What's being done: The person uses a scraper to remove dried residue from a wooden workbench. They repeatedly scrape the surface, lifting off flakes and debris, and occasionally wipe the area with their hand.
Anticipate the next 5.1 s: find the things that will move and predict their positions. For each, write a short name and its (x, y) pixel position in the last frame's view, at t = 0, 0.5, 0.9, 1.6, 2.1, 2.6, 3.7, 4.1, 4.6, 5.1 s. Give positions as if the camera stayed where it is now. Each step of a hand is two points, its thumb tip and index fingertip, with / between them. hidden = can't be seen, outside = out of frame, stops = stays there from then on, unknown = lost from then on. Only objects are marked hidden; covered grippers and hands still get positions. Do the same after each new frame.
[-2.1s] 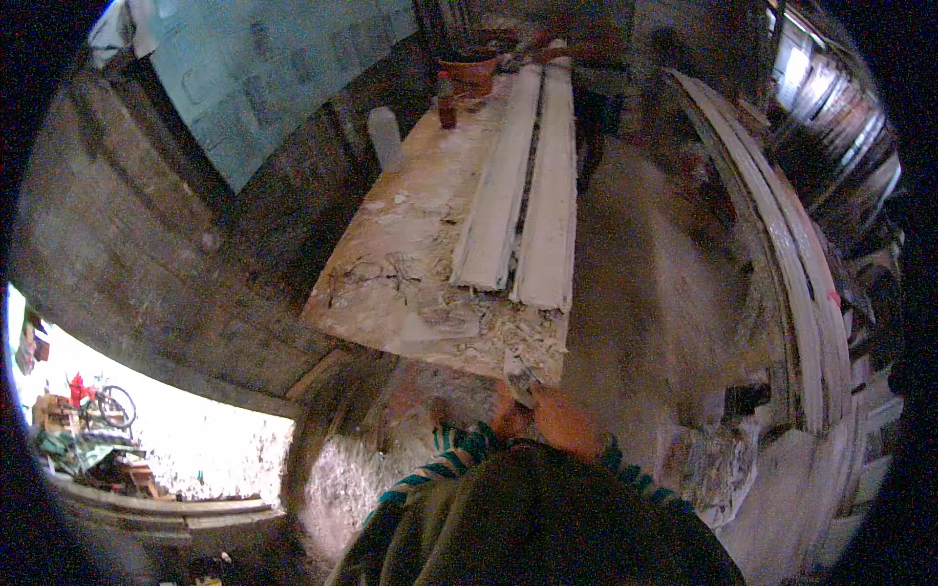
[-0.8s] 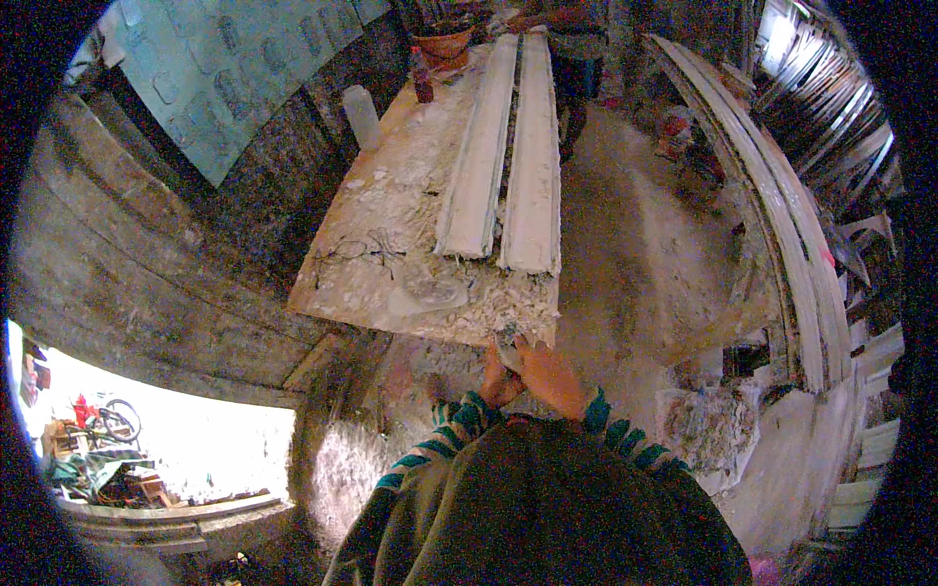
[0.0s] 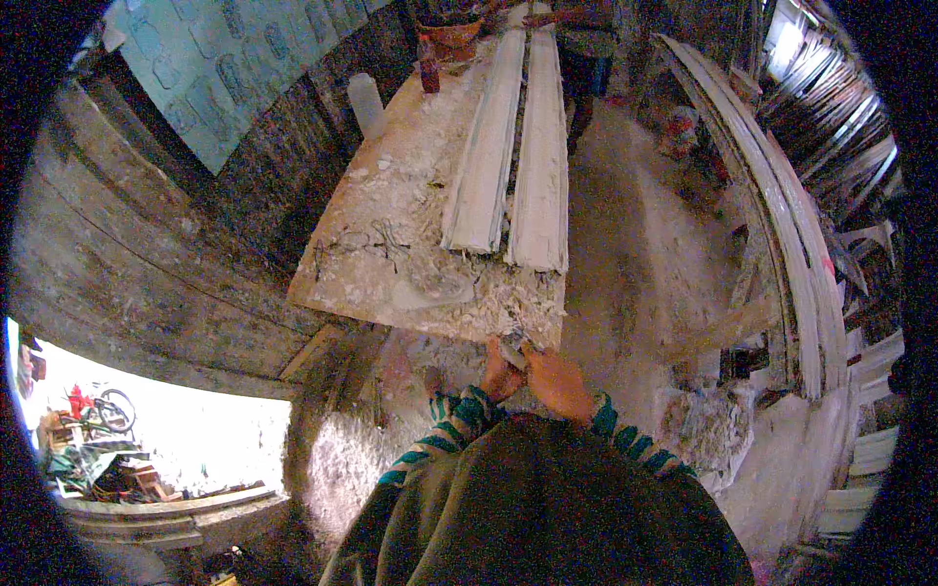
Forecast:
plaster-crusted scraper: (511, 350) (514, 343) (513, 346) (512, 346) (509, 346) (510, 344) (512, 357) (506, 360) (508, 364) (498, 371)
dark-bladed putty knife: (520, 341) (528, 355) (526, 355) (527, 357) (516, 348) (524, 361) (525, 348) (527, 348) (533, 324) (552, 323)
left hand: (498, 335)/(531, 338) (494, 336)/(528, 337) (492, 338)/(527, 342) (495, 341)/(530, 347) (495, 342)/(530, 347) (501, 343)/(536, 350) (492, 340)/(528, 351) (483, 344)/(518, 355) (486, 348)/(520, 362) (481, 345)/(506, 381)
right hand: (534, 371)/(527, 351) (530, 369)/(524, 351) (528, 367)/(524, 347) (528, 372)/(522, 352) (526, 373)/(522, 351) (526, 371)/(522, 352) (531, 363)/(525, 340) (535, 369)/(526, 344) (535, 342)/(533, 323) (535, 336)/(550, 303)

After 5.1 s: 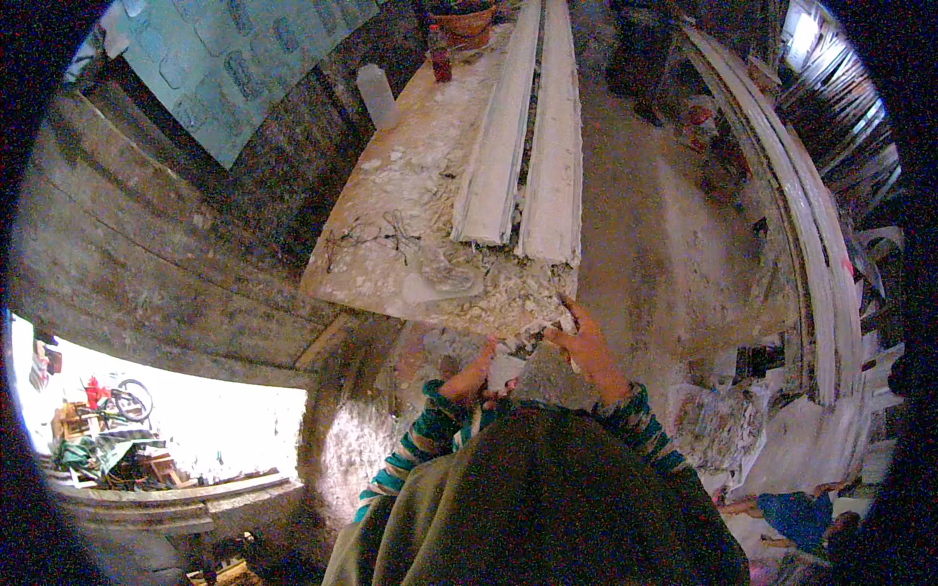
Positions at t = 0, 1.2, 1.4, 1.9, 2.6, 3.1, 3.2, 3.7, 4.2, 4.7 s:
plaster-crusted scraper: (507, 366) (519, 340) (518, 341) (515, 338) (519, 335) stops
dark-bladed putty knife: (563, 318) (540, 348) (533, 344) (536, 347) (535, 346) (530, 346) (529, 347) (530, 339) (527, 332) (539, 343)
left hand: (490, 339)/(515, 376) (536, 357)/(536, 362) (534, 359)/(534, 369) (524, 349)/(527, 357) (530, 351)/(529, 359) (527, 354)/(529, 356) (528, 354)/(530, 355) (532, 353)/(533, 353) (529, 350)/(532, 352) (529, 359)/(529, 359)
right hand: (545, 332)/(562, 298) (551, 367)/(546, 351) (544, 363)/(540, 345) (551, 369)/(544, 350) (545, 368)/(539, 350) (542, 369)/(536, 351) (540, 368)/(535, 350) (537, 357)/(533, 342) (537, 352)/(532, 336) (544, 361)/(540, 341)

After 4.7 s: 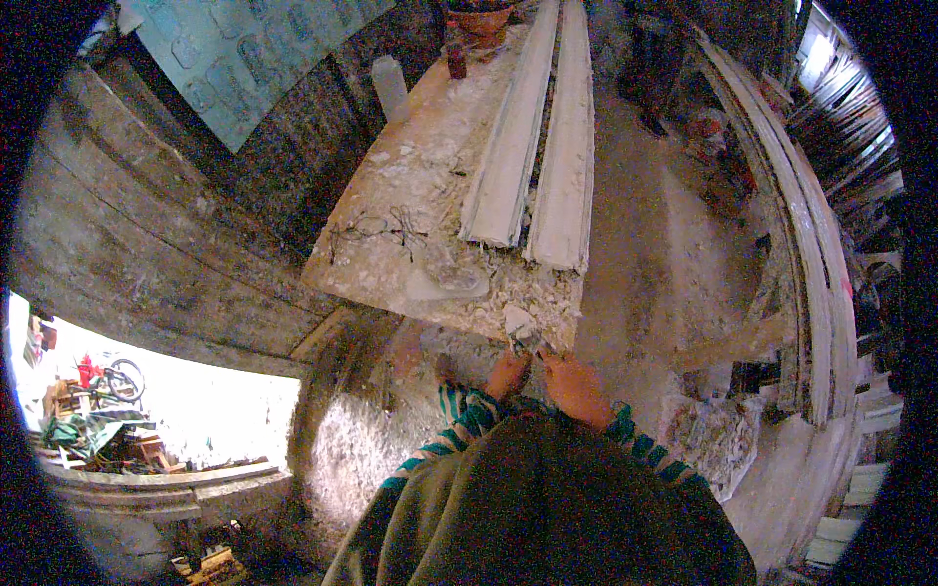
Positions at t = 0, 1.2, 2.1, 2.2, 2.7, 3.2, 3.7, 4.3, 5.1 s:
dark-bladed putty knife: (541, 347) (526, 332) (538, 346) (539, 351) (529, 333) (538, 337) (536, 331) (543, 345) (542, 334)

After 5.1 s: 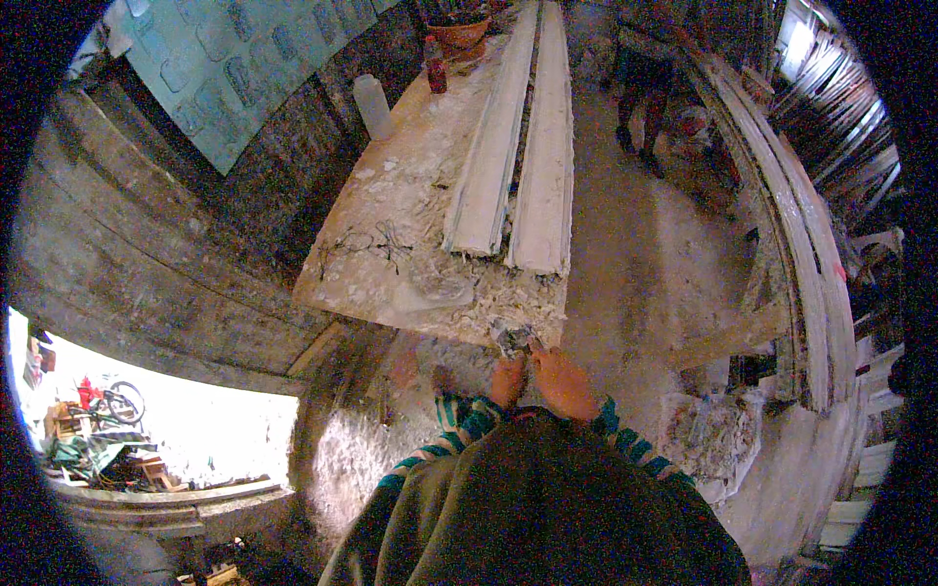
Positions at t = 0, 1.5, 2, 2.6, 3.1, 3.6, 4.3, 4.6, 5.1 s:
plaster-crusted scraper: (509, 343) (509, 343) (514, 341) (510, 339) (503, 344) (491, 332) stops
dark-bladed putty knife: (529, 338) (518, 334) (526, 352) (508, 326) (564, 347) (566, 358) (560, 346) (560, 348) (601, 353)
left hand: (521, 372)/(522, 359) (529, 352)/(532, 364) (531, 354)/(534, 362) (529, 353)/(531, 364) (516, 365)/(513, 359) (491, 362)/(482, 351) (495, 349)/(490, 347) stops
right hand: (542, 366)/(538, 344) (530, 361)/(523, 339) (531, 368)/(523, 348) (520, 351)/(514, 332) (555, 352)/(561, 340) (573, 366)/(572, 370) (574, 375)/(567, 344) (569, 385)/(561, 355) (599, 375)/(600, 367)

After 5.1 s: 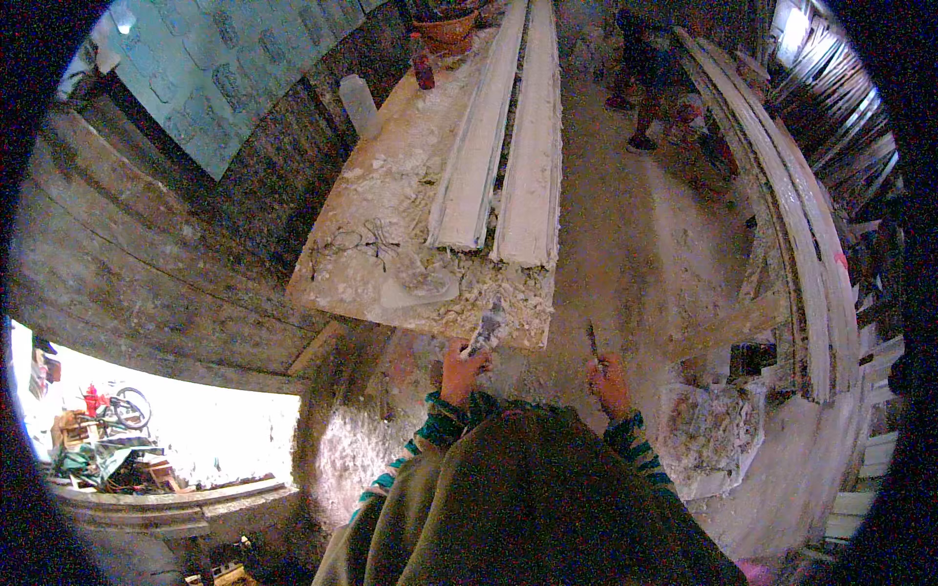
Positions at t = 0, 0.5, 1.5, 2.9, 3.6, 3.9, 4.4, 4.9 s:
plaster-crusted scraper: (485, 328) (490, 329) (497, 336) (480, 347) (494, 358) (501, 364) stops
dark-bladed putty knife: (594, 346) (573, 383) (542, 322) (539, 335) (517, 315) (515, 318) (540, 300) (524, 322)
left hand: (484, 350)/(476, 345) (484, 351)/(475, 345) (479, 362)/(484, 341) (470, 325)/(481, 321) (491, 332)/(495, 318) (494, 334)/(497, 321) (500, 340)/(504, 332) (500, 338)/(509, 326)
right hand: (592, 368)/(594, 360) (577, 386)/(580, 390) (543, 355)/(543, 342) (557, 354)/(556, 346) (532, 336)/(532, 325) (531, 335)/(531, 329) (537, 333)/(538, 330) (543, 332)/(544, 328)

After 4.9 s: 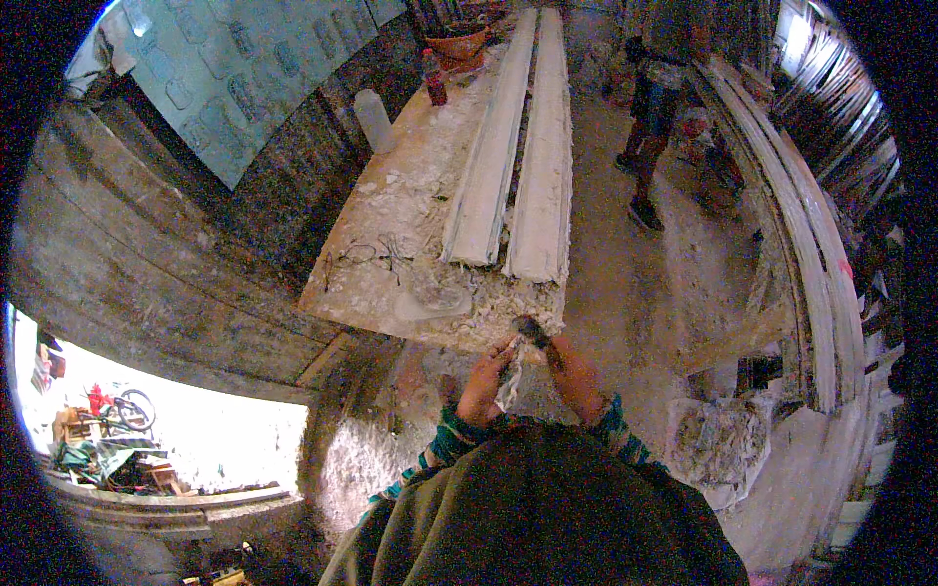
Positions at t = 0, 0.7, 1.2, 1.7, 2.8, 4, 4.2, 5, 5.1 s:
plaster-crusted scraper: (510, 378) (504, 373) (506, 373) (509, 372) (504, 382) (507, 368) (505, 367) stops
dark-bladed putty knife: (535, 335) (523, 345) (525, 345) (531, 337) (520, 366) (542, 337) (552, 334) (549, 366) (543, 366)
left hand: (511, 351)/(520, 340) (504, 347)/(512, 350) (502, 346)/(510, 352) (507, 345)/(517, 346) (502, 352)/(512, 345) (498, 347)/(501, 330) (498, 350)/(493, 327) stops
right hand: (553, 346)/(554, 342) (536, 364)/(538, 354) (536, 363)/(539, 357) (540, 356)/(544, 348) (536, 377)/(537, 370) (546, 357)/(551, 349) (556, 352)/(557, 343) (561, 365)/(540, 376) (556, 370)/(537, 378)

